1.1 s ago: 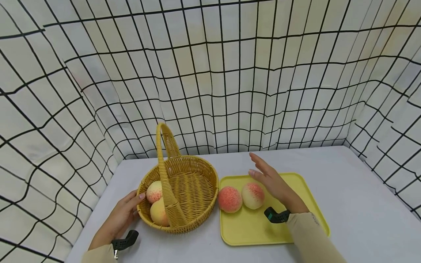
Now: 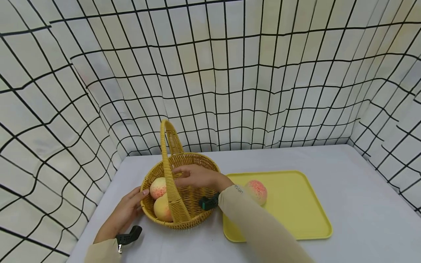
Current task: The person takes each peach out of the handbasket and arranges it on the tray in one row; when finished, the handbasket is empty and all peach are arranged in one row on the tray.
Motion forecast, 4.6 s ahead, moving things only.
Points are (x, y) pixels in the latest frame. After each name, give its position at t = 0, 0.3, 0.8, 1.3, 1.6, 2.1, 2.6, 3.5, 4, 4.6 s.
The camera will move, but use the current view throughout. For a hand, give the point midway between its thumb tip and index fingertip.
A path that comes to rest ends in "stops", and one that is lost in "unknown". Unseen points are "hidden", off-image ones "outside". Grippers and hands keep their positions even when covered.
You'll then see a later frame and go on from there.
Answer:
large yellow peach with red blush: (164, 208) (164, 208) (164, 208) (166, 209) (167, 209) (167, 209) (173, 198) (188, 189) (194, 185) (207, 181)
right hand: (164, 178) (159, 187) (160, 197) (163, 204) (163, 205) (163, 205) (165, 194) (177, 186) (184, 180) (198, 176)

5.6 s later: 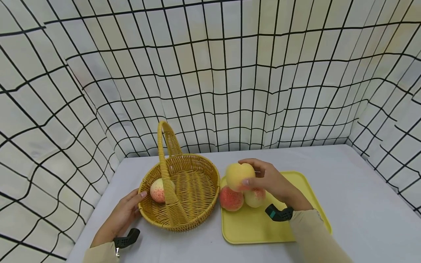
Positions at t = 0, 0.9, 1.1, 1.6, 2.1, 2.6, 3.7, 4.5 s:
large yellow peach with red blush: (240, 177) (269, 175) (272, 176) (276, 179) (279, 182) (279, 187) (279, 189) (280, 190)
right hand: (232, 171) (262, 170) (265, 171) (269, 174) (272, 176) (271, 180) stops

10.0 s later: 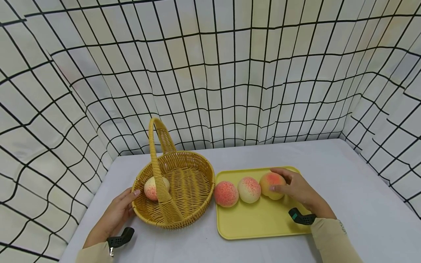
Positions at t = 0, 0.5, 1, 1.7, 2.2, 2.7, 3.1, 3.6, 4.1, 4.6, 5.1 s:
pale peach with pink speckles: (157, 188) (157, 188) (157, 188) (157, 188) (157, 188) (155, 189) (154, 190) (153, 195) (153, 194) (159, 182) (183, 170)
right hand: (261, 177) (264, 166) (218, 149) (156, 163) (148, 173) (147, 182) (148, 185) (144, 190) (145, 191) (150, 178) (173, 163)

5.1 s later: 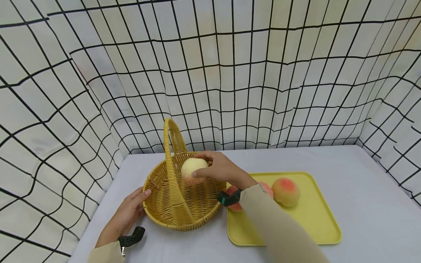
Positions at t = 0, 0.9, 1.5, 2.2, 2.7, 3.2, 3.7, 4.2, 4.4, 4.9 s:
pale peach with pink speckles: (194, 171) (276, 168) (297, 168) (311, 176) (311, 182) (311, 186) (311, 188) stops
right hand: (185, 164) (268, 163) (289, 162) (302, 169) (302, 176) (299, 182) (299, 183) (299, 185) (300, 184) (303, 184)

